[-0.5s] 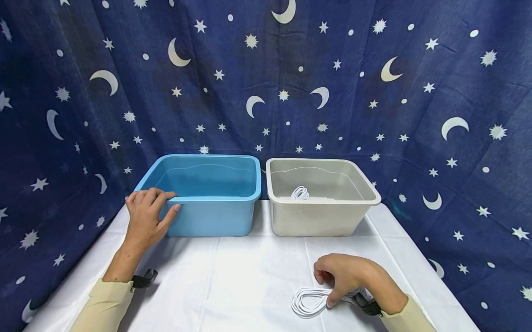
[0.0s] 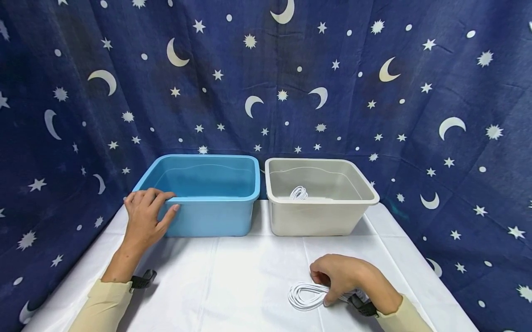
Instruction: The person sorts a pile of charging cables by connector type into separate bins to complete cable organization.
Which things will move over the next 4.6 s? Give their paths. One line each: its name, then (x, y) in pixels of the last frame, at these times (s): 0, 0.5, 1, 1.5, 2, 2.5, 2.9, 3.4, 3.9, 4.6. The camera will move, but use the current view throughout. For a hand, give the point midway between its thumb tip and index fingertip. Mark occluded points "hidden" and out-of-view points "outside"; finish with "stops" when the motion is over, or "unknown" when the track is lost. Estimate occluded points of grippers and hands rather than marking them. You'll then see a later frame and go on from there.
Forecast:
coiled white charging cable: (318, 295) (316, 290) (311, 276) (312, 264) (313, 252) (313, 244) (313, 240) (313, 235) (314, 224) (313, 206)
right hand: (326, 297) (323, 290) (320, 278) (322, 266) (320, 256) (320, 247) (321, 241) (322, 236) (324, 224) (322, 205)

